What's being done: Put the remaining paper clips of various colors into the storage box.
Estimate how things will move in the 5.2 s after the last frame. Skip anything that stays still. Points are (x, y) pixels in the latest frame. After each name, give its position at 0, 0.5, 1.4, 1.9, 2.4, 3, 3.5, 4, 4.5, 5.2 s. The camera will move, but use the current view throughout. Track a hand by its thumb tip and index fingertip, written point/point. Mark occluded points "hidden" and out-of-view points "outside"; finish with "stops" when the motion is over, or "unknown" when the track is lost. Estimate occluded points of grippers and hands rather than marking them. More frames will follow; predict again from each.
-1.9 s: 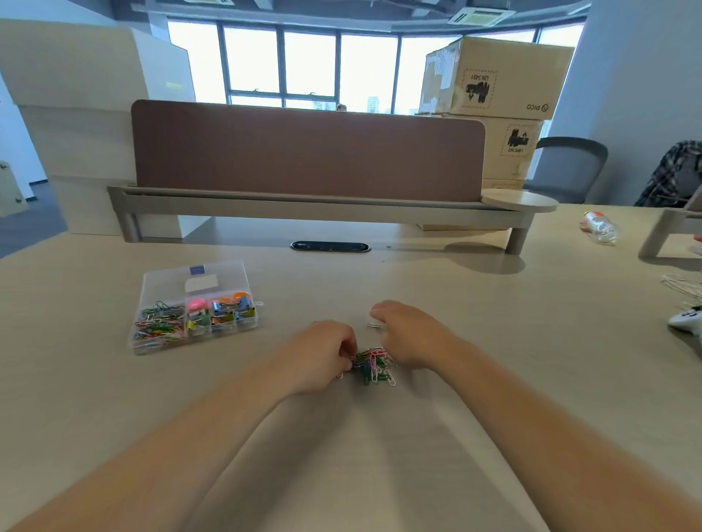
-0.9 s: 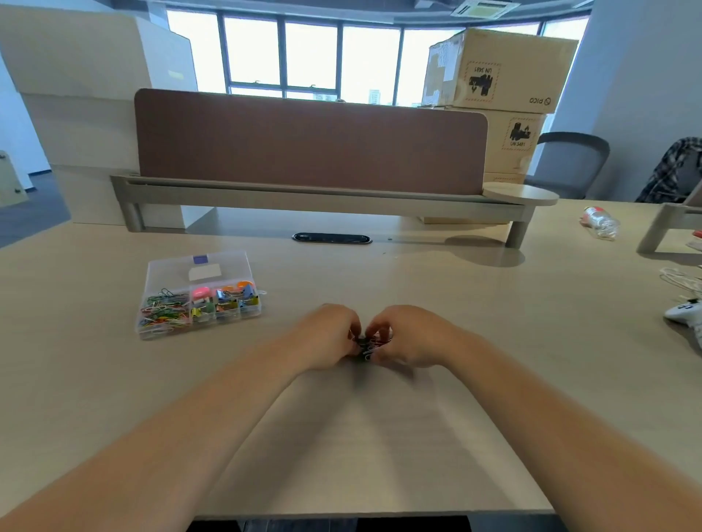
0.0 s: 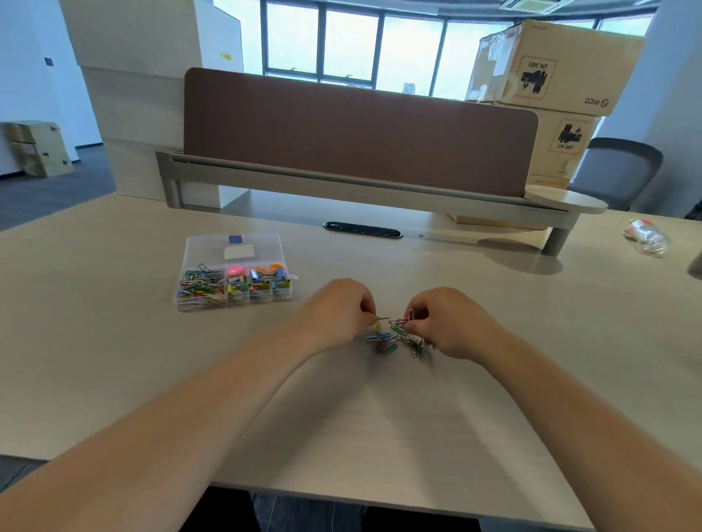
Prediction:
bunch of colored paper clips: (395, 326) (340, 295) (216, 276) (211, 277) (191, 279) (196, 277) stops
left hand: (374, 311)/(374, 316) (310, 284)/(311, 288) (194, 281)/(197, 285) (199, 283)/(204, 283) (179, 266)/(185, 269) (192, 278)/(191, 283) (183, 281)/(194, 283) (178, 279)/(190, 290) (181, 273)/(199, 280) (180, 278)/(185, 292)
right hand: (404, 322)/(409, 328) (349, 297)/(351, 302) (231, 268)/(233, 272) (219, 270)/(222, 273) (201, 279)/(205, 281) (209, 280)/(206, 285) (211, 279)/(207, 281) (207, 278)/(199, 284) (206, 279)/(203, 274) (206, 280)/(201, 279)

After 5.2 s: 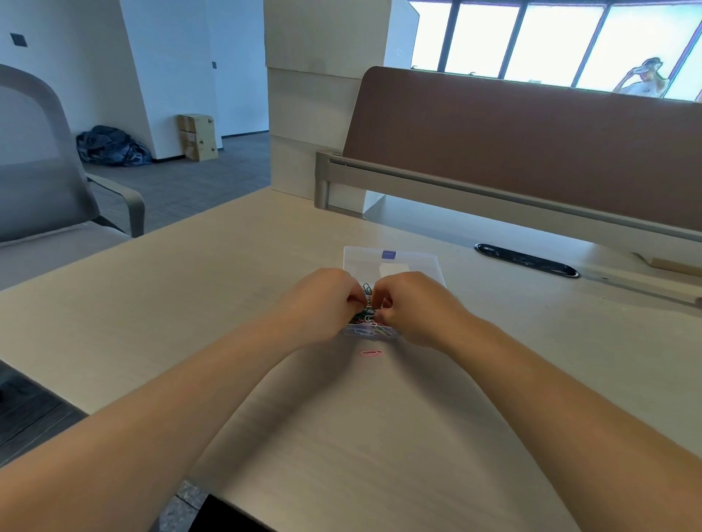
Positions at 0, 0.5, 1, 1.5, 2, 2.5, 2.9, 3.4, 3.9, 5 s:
bunch of colored paper clips: (367, 308) (368, 309) (372, 323) hidden hidden hidden hidden hidden hidden hidden
bunch of mostly green and white paper clips: hidden hidden hidden (670, 470) (637, 466) (694, 480) (696, 478) (685, 475) (651, 448) (650, 453)
left hand: (352, 302)/(353, 317) (356, 304)/(366, 317) (359, 303)/(362, 316) (379, 362)/(389, 368) (577, 449)/(570, 442) (626, 448)/(618, 440) (621, 447)/(595, 447) (672, 512)/(615, 466) (624, 442)/(604, 419) (608, 424)/(613, 422)
right hand: (378, 308)/(371, 305) (380, 309)/(372, 309) (389, 311)/(381, 314) (436, 363)/(429, 367) (640, 440)/(612, 418) (696, 481)/outside outside (664, 487)/(664, 451) (630, 444)/(616, 415) (645, 438)/(645, 443)

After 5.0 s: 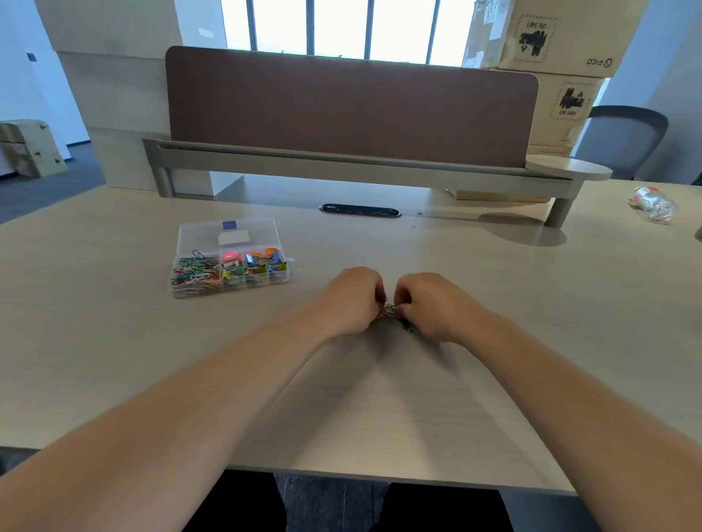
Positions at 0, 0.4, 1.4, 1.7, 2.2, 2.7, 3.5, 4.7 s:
bunch of mostly green and white paper clips: (389, 310) (381, 294) (192, 236) (187, 248) (184, 255) (183, 256) hidden hidden
left hand: (376, 303)/(383, 302) (368, 293)/(371, 293) (191, 235)/(191, 234) (189, 250)/(191, 247) (188, 257)/(195, 255) (185, 244)/(193, 250) (371, 302)/(365, 293) (379, 302)/(378, 299)
right hand: (403, 307)/(400, 309) (393, 297)/(396, 298) (219, 244)/(222, 246) (208, 251)/(206, 253) (201, 259)/(198, 262) (206, 250)/(206, 254) (401, 305)/(396, 297) (395, 315)/(395, 302)

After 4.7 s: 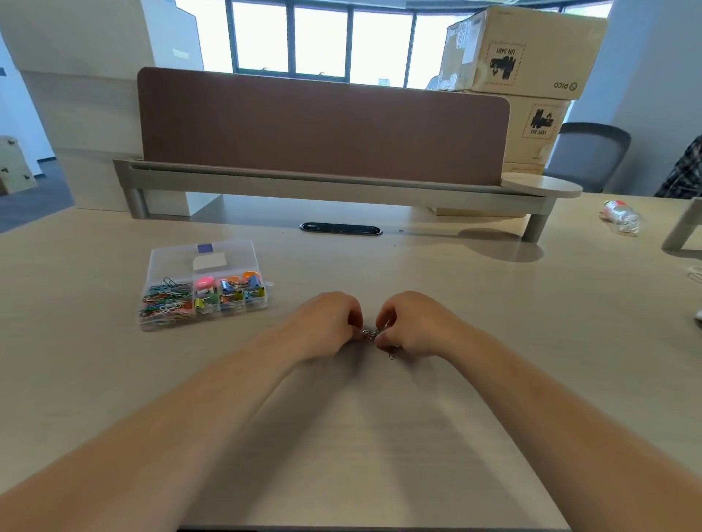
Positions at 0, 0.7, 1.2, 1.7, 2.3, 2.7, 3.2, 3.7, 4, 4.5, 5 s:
small bunch of colored paper clips: (371, 333) (369, 339) (388, 333) (398, 347) (401, 341) (389, 337) (393, 326) (403, 340) (404, 342) (403, 342) (353, 333)
left hand: (360, 328)/(360, 324) (355, 326)/(364, 327) (368, 327)/(372, 329) (399, 347)/(385, 343) (385, 340)/(379, 348) (374, 331)/(372, 332) (369, 316)/(374, 319) (373, 322)/(371, 328) (369, 323)/(371, 332) (370, 332)/(364, 341) (341, 323)/(338, 327)
right hand: (377, 341)/(377, 327) (384, 334)/(382, 343) (396, 323)/(398, 329) (405, 341)/(410, 346) (400, 336)/(408, 339) (404, 332)/(402, 333) (401, 324)/(398, 322) (411, 338)/(401, 333) (410, 340)/(403, 335) (415, 339)/(416, 342) (366, 338)/(366, 341)

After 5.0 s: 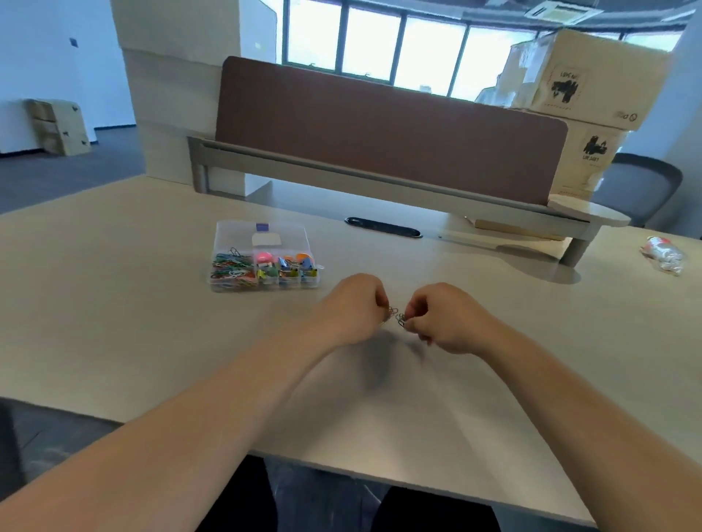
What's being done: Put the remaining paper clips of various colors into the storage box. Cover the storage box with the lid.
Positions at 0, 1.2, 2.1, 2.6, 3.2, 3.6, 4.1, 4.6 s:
small bunch of colored paper clips: (399, 318) (233, 248) (235, 255) (233, 251) (234, 256) hidden hidden hidden
left hand: (389, 307)/(386, 311) (225, 239)/(231, 241) (228, 242)/(234, 245) (219, 232)/(230, 241) (220, 235)/(224, 244) (222, 212)/(210, 216) (229, 202)/(210, 190) (218, 208)/(211, 209)
right hand: (410, 324)/(411, 327) (241, 245)/(235, 244) (239, 247)/(233, 250) (239, 246)/(238, 248) (251, 244)/(243, 250) (281, 230)/(292, 231) (285, 211)/(308, 196) (303, 226)/(308, 206)

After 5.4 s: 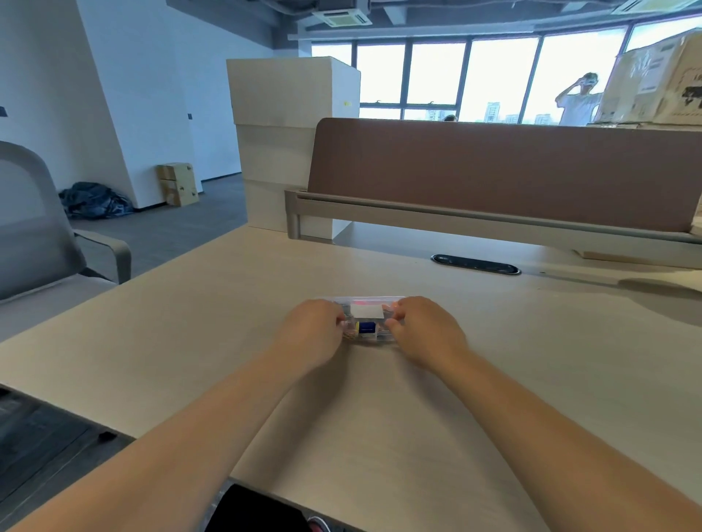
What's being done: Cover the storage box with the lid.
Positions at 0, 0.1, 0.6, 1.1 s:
left hand: (341, 318)/(342, 325) (344, 316)/(347, 324) (353, 316)/(350, 324) (356, 330)/(350, 324)
right hand: (390, 318)/(390, 325) (386, 316)/(386, 325) (365, 327)/(389, 334) (369, 332)/(383, 321)

